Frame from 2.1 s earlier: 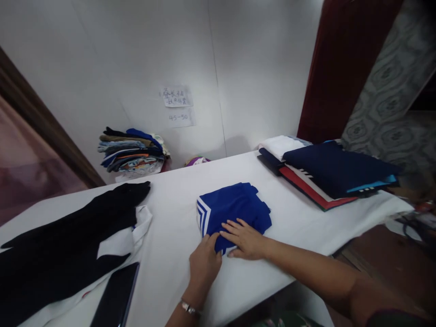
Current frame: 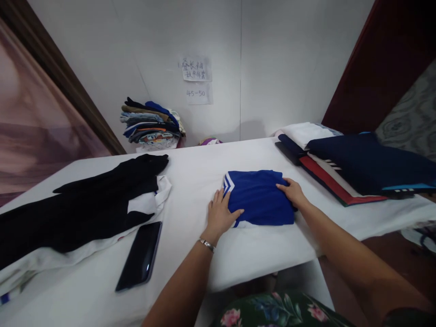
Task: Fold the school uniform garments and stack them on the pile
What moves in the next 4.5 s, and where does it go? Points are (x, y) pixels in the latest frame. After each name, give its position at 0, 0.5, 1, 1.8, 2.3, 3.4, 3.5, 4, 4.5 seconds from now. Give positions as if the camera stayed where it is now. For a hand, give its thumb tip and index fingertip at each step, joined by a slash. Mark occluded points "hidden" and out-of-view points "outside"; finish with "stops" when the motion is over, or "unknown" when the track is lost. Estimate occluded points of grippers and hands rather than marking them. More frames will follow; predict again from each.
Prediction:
blue uniform garment with white stripes: (260, 197) (259, 198) (262, 202) (260, 198) (258, 198) (257, 202) (256, 202) (258, 203) (244, 204)
left hand: (241, 210)/(231, 193) (232, 214)/(227, 199) (229, 214)/(228, 196) (225, 214)/(230, 198) (221, 209)/(227, 196) (226, 215)/(226, 195) (228, 215)/(226, 195) (236, 194)/(226, 187) (218, 193)/(212, 182)
right hand: (274, 183)/(277, 178) (279, 187)/(281, 182) (286, 197)/(290, 190) (253, 221)/(245, 208) (255, 233)/(244, 216) (265, 195)/(266, 185) (265, 195)/(266, 185) (265, 195)/(265, 186) (262, 186)/(263, 177)

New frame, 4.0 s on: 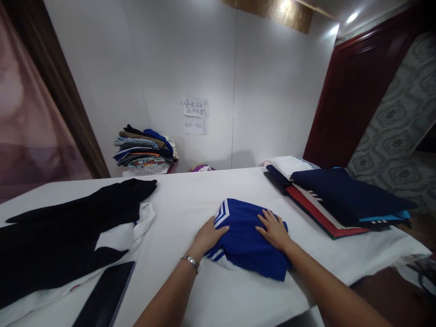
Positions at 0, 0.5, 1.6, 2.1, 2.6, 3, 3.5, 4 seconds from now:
blue uniform garment with white stripes: (249, 236) (235, 237) (230, 241) (233, 235) (233, 231) stops
left hand: (226, 225)/(216, 218) (207, 224)/(201, 211) (201, 233)/(197, 221) (207, 232)/(201, 221) (206, 219)/(201, 221) (204, 243)/(200, 228) (198, 255)/(201, 232) (199, 253)/(187, 235)
right hand: (256, 227)/(256, 216) (253, 216)/(254, 206) (243, 207)/(246, 210) (245, 206)/(251, 209) (248, 212)/(246, 207) (260, 258)/(254, 238) (237, 259)/(230, 235) (239, 255)/(231, 243)

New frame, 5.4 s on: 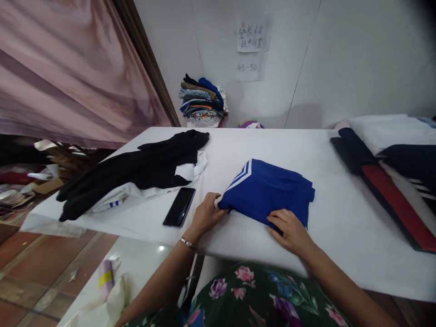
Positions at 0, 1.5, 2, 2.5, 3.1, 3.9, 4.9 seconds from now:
blue uniform garment with white stripes: (268, 193) (270, 193) (263, 193) (259, 192) (266, 188) (270, 186) (269, 186)
left hand: (224, 208)/(222, 197) (245, 191)/(242, 180) (248, 168)/(242, 169) (246, 166)/(243, 170) (240, 173)/(237, 175) (238, 214)/(238, 197) (239, 207)/(238, 206)
right hand: (271, 226)/(265, 220) (278, 203)/(281, 189) (309, 201)/(318, 194) (294, 190)/(298, 176) (305, 187)/(310, 177) (306, 200)/(306, 189) (248, 222)/(246, 216)

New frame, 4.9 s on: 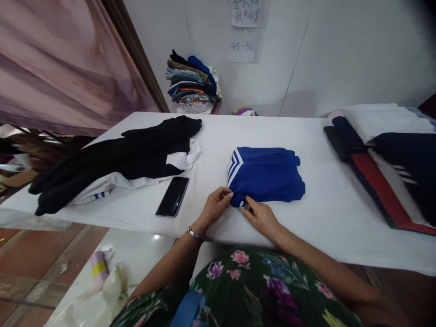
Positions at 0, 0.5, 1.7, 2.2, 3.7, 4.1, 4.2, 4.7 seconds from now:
blue uniform garment with white stripes: (264, 174) (265, 175) (265, 174) (263, 172) (254, 175) (257, 173) (258, 173) (272, 174)
left hand: (234, 196)/(233, 195) (237, 192)/(237, 195) (239, 193)/(235, 182) (229, 191)/(235, 188) (234, 167)/(225, 163) (241, 165)/(236, 167) unknown
right hand: (242, 209)/(241, 204) (243, 198)/(246, 204) (250, 209)/(244, 196) (275, 197)/(266, 187) (282, 166)/(292, 158) (287, 171)/(286, 163) (287, 174)/(288, 161) (326, 176)/(329, 151)

